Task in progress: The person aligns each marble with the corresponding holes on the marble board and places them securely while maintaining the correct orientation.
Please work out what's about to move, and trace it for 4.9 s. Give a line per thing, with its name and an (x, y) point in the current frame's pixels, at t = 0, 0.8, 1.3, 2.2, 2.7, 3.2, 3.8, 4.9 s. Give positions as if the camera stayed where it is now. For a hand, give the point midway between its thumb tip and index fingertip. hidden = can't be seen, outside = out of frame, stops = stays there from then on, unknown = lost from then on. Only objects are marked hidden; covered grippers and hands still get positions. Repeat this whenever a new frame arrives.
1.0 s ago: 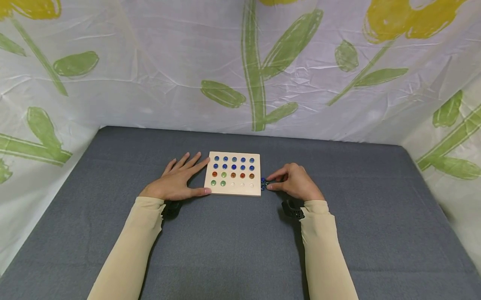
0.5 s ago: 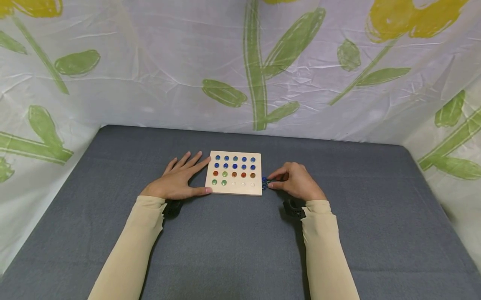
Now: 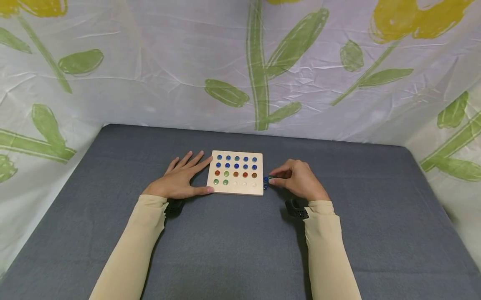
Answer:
green glass marble: (271, 178) (246, 178) (237, 181) stops
right hand: (265, 179) (241, 180) (232, 183) (231, 183) (241, 176) (257, 177) (263, 176) (261, 180)

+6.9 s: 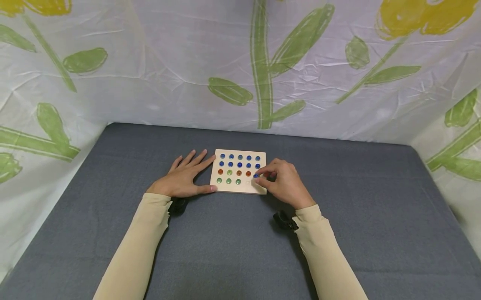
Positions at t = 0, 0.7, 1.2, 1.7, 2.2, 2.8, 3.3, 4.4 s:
dark blue glass marble: (256, 176) (251, 178) (249, 180) stops
right hand: (252, 178) (246, 179) (244, 181) (243, 182) (243, 182) (256, 177) (268, 178) (267, 182)

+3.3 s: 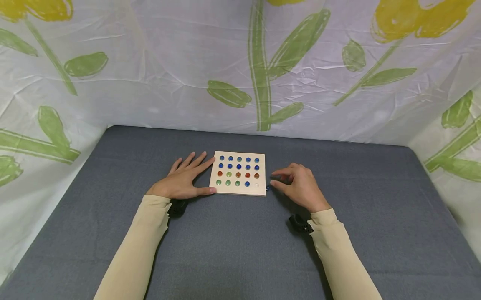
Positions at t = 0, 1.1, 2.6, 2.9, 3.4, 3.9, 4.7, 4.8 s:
light blue glass marble: (268, 188) (268, 188) (268, 189) (269, 188) (269, 182) (259, 182) stops
right hand: (267, 179) (266, 184) (263, 191) (263, 190) (263, 185) (254, 184) stops

